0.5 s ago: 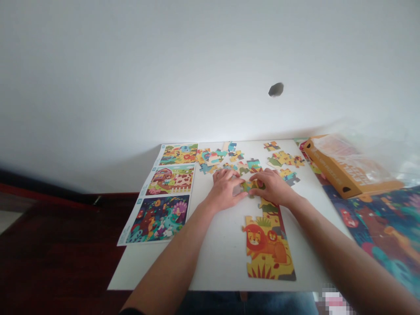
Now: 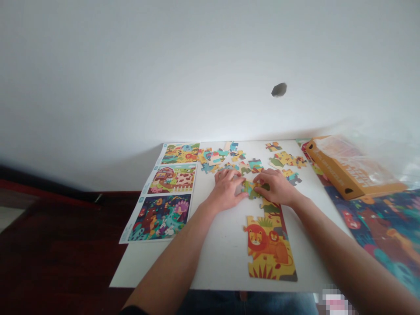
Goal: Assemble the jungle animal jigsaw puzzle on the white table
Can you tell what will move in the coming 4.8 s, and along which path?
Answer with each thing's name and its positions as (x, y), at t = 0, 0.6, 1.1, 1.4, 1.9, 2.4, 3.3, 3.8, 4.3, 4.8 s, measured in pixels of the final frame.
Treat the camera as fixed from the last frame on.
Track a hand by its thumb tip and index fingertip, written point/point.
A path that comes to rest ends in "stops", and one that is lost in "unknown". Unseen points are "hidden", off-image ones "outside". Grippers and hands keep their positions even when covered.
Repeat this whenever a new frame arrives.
green, yellow and blue puzzle piece: (249, 188) (250, 189) (251, 189) (252, 188) (251, 178) (251, 179) (254, 193) stops
left hand: (248, 195)/(247, 182) (248, 197)/(247, 183) (247, 196)/(248, 181) (244, 192)/(250, 177) (243, 181)/(243, 173) (245, 187)/(247, 169) (248, 196)/(249, 192) (253, 213)/(256, 196) (256, 216)/(260, 205) (251, 207)/(261, 204)
right hand: (256, 188)/(255, 184) (256, 188)/(254, 184) (259, 183)/(256, 185) (259, 182)/(258, 185) (260, 179)/(262, 183) (260, 177)/(262, 183) (260, 181)/(263, 187) (266, 186)/(268, 188) stops

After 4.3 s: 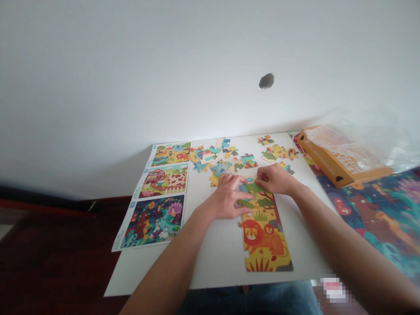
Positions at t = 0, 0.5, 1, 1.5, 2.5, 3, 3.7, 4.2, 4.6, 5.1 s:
green, yellow and blue puzzle piece: (247, 190) (247, 189) (248, 190) (247, 190) (226, 175) (225, 185) (216, 183) (217, 190) stops
left hand: (251, 212)/(254, 200) (246, 203)/(255, 199) (245, 206)/(244, 187) (246, 211)/(245, 192) (219, 169)/(220, 166) (222, 176)/(226, 178) (211, 174)/(216, 175) (211, 173)/(211, 174) (221, 175)/(215, 164) (221, 176)/(215, 167)
right hand: (259, 181)/(262, 183) (259, 181)/(261, 183) (259, 181)/(262, 183) (258, 181)/(261, 183) (279, 159)/(281, 153) (273, 160)/(274, 153) (277, 158)/(277, 153) (278, 159)/(277, 155) (257, 170)/(254, 163) (240, 190)/(232, 173)

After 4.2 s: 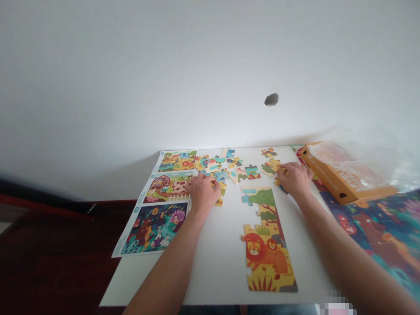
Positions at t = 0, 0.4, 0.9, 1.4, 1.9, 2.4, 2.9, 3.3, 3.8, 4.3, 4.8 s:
yellow puzzle piece with green bush: hidden (223, 186) (223, 186) (223, 186) (225, 186) (223, 185) (225, 184) (224, 182) (226, 185) (233, 191) (241, 197)
blue puzzle piece: (220, 176) (228, 178) (231, 178) (238, 173) stops
left hand: (215, 182)/(215, 183) (225, 185)/(220, 173) (224, 185)/(219, 177) (222, 185)/(219, 179) (228, 188)/(228, 182) (228, 187)/(223, 181) (231, 190)/(224, 175) (222, 180)/(225, 168) (223, 183)/(228, 167) (237, 191)/(243, 177) (234, 186)/(238, 178)
right hand: (282, 171)/(280, 167) (261, 181)/(257, 175) (243, 201)/(236, 184) (252, 187)/(247, 177) stops

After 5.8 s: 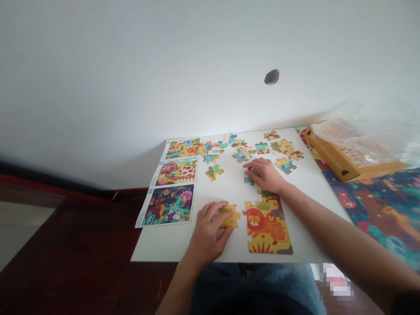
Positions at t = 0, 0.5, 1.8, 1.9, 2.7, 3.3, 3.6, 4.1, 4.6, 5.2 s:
yellow puzzle piece with green bush: (228, 216) (225, 209) (234, 245) (234, 244) (240, 243) (238, 238) (237, 237) (239, 236) (241, 227) (238, 227)
assembled lion puzzle section: (266, 216) (266, 216) (266, 216) (266, 216) (266, 216) (266, 216) (266, 216) (266, 216) (267, 209) (265, 207)
left hand: (228, 226)/(232, 214) (223, 219)/(229, 208) (232, 257)/(234, 241) (231, 256)/(234, 240) (239, 256)/(240, 241) (235, 252)/(243, 239) (234, 252)/(245, 240) (240, 254)/(249, 243) (271, 262)/(274, 230) (215, 163)/(213, 157)
right hand: (248, 172)/(244, 168) (250, 173)/(245, 170) (250, 172)/(246, 170) (250, 172)/(246, 170) (250, 171)/(246, 169) (251, 171)/(246, 169) (251, 172)/(246, 169) (247, 201)/(238, 175) (257, 165)/(254, 161) (258, 162)/(256, 160)

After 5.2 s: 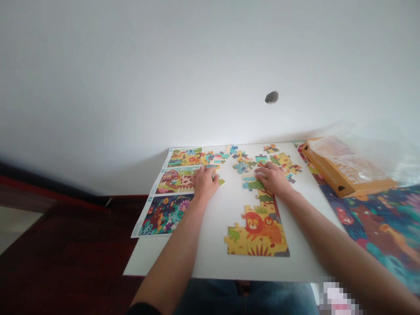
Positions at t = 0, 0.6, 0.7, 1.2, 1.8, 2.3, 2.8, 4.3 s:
green, yellow and blue puzzle piece: (219, 181) (220, 184) (221, 186) (226, 184) (229, 208) (218, 230) (216, 236) (220, 242)
left hand: (216, 173)/(214, 167) (222, 190)/(221, 180) (223, 191)/(223, 181) (227, 184)/(226, 181) (233, 199)/(229, 204) (219, 218)/(213, 224) (221, 225)/(207, 231) (212, 255)/(220, 240)
right hand: (258, 174)/(256, 171) (258, 174)/(255, 173) (259, 174)/(256, 172) (266, 170)/(263, 168) (237, 201)/(242, 204) (240, 212)/(237, 202) (241, 210)/(237, 194) (249, 190)/(246, 181)

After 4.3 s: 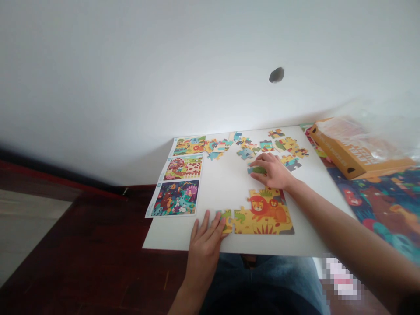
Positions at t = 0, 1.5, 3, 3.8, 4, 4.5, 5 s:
left hand: (218, 233)/(226, 220) (239, 247)/(240, 225) (271, 251)/(260, 220) (270, 251)/(260, 219) (269, 249)/(260, 219) (272, 249)/(263, 218) (259, 229)/(248, 202)
right hand: (252, 175)/(250, 167) (262, 163)/(260, 159) (259, 171)/(254, 165) (259, 171)/(254, 165) (259, 171)/(254, 165) (261, 170)/(257, 164) (262, 168)/(259, 162)

